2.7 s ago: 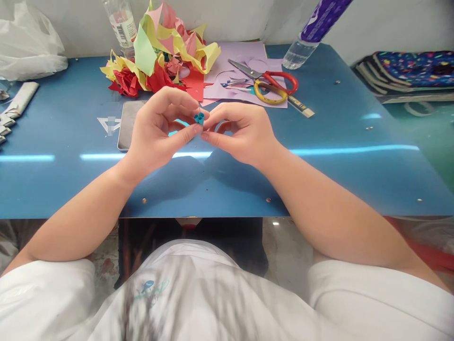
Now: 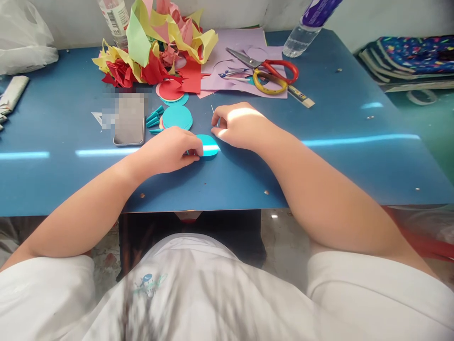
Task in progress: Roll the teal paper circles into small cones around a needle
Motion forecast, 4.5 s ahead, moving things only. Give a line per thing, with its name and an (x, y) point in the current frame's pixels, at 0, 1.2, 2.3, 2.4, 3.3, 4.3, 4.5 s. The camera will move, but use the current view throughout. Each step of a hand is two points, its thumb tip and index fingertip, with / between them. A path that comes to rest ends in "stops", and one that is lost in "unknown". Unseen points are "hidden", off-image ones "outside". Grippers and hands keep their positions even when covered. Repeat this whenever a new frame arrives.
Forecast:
teal paper circle: (206, 146) (200, 144) stops
left hand: (193, 156)/(197, 162) (188, 154)/(194, 148) unknown
right hand: (214, 134)/(214, 129) (211, 153)/(214, 157) (204, 151)/(206, 155) (205, 150)/(204, 156) (205, 154)/(204, 159) (209, 150)/(201, 157) (205, 155)/(199, 162)

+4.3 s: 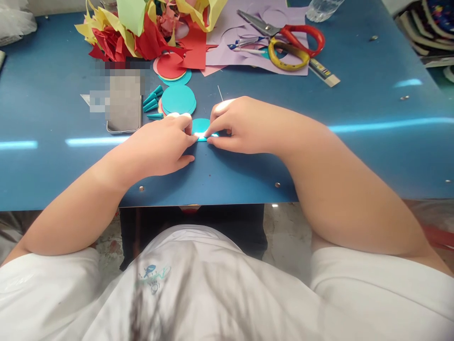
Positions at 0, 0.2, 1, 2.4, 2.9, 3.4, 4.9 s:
teal paper circle: (201, 130) (202, 130) (203, 130) (204, 130) (204, 131) (203, 133) (201, 79)
thin metal needle: (221, 94) (220, 95) (223, 96) (223, 99) (224, 106) (222, 97) hidden
left hand: (189, 154)/(189, 145) (190, 156)/(189, 146) (191, 150)/(193, 147) (193, 154)/(191, 150) (193, 155)/(187, 156) (193, 146)/(188, 154) (200, 109)/(179, 47)
right hand: (213, 138)/(204, 146) (209, 144)/(202, 152) (210, 145)/(203, 147) (211, 153)/(215, 159) (215, 148)/(220, 154) (215, 137)/(230, 142) (195, 113)/(217, 65)

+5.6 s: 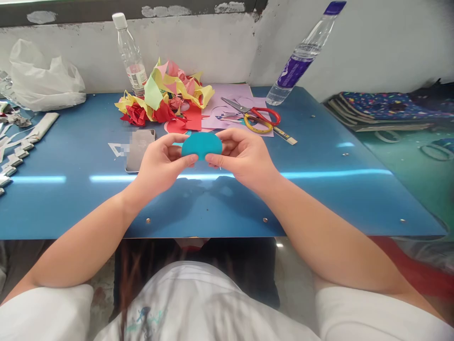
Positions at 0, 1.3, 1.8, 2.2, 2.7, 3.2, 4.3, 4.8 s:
teal paper circle: (202, 146) (202, 154) (203, 150) (206, 142) (203, 154) (206, 152) (204, 160) (204, 161)
left hand: (209, 160)/(191, 143) (208, 158)/(191, 157) (200, 157)/(196, 154) (205, 162)/(201, 156) (212, 169)/(199, 142) (213, 161)/(206, 155) (209, 160)/(197, 165) (204, 161)/(202, 157)
right hand: (198, 164)/(210, 143) (200, 159)/(205, 161) (198, 175)/(196, 161) (199, 156)/(209, 161) (201, 152)/(214, 152) (201, 160)/(202, 151) (203, 161)/(203, 154) (203, 161)/(202, 157)

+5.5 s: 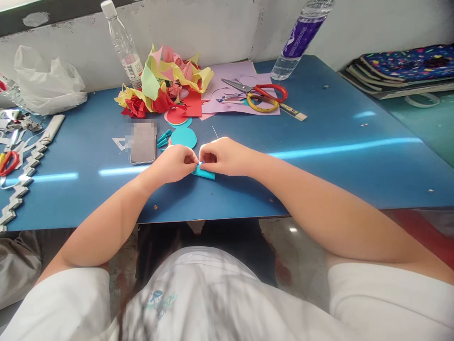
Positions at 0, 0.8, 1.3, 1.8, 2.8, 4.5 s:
teal paper circle: (204, 171) (202, 173) (201, 172) (203, 172) (201, 170) (199, 145)
left hand: (193, 166)/(194, 170) (192, 168)/(196, 171) (191, 168)/(196, 169) (193, 167)/(196, 169) (184, 169)/(187, 168) (193, 156)/(194, 138)
right hand: (205, 166)/(205, 167) (208, 181)/(199, 183) (209, 189)/(211, 190) unknown

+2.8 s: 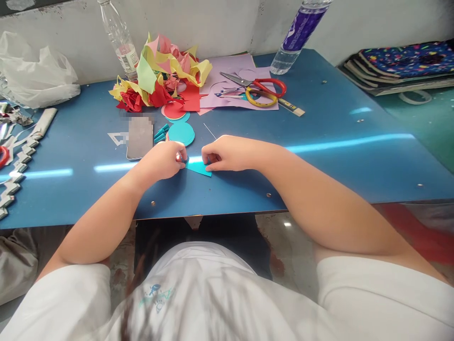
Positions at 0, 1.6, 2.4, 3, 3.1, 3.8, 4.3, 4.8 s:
teal paper circle: (198, 166) (196, 140) (197, 129) (201, 130) (201, 131) (200, 131) (202, 148) (201, 134)
thin metal needle: (210, 131) hidden (219, 146) (219, 145) (217, 143) (220, 148) stops
left hand: (181, 166)/(184, 164) (190, 152)/(191, 133) (209, 138)/(197, 142) (207, 138)/(191, 144) (206, 135)/(188, 144) (200, 139)/(191, 124) (208, 145)/(194, 120) (206, 140)/(192, 128)
right hand: (209, 171)/(210, 168) (214, 140)/(203, 143) (203, 136)/(203, 135) (200, 133)/(208, 130) (200, 131)/(209, 127) (196, 146)/(204, 131) (194, 143)/(206, 139) (198, 133)/(207, 130)

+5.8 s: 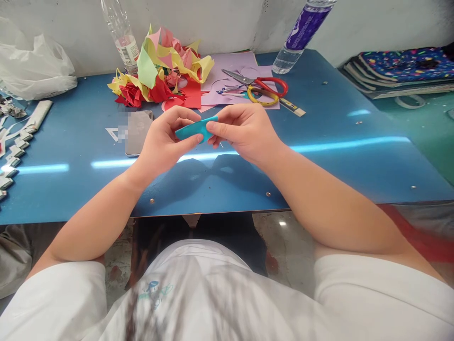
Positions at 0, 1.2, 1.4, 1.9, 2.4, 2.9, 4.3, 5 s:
teal paper circle: (196, 130) (192, 126) (192, 115) (202, 128) (202, 133) (198, 145) (198, 148) (198, 152)
thin metal needle: (221, 144) (222, 143) hidden hidden hidden (209, 125) hidden (208, 126)
left hand: (209, 139)/(196, 125) (209, 132)/(190, 116) (203, 125)/(185, 107) (207, 135)/(194, 122) (197, 137)/(196, 135) (194, 147)/(191, 145) (191, 154)/(189, 151) (190, 155)/(189, 150)
right hand: (199, 128)/(209, 131) (200, 123)/(212, 130) (196, 137)/(210, 137) (192, 141)/(210, 143) (191, 140)/(209, 150) (205, 146)/(212, 153) unknown

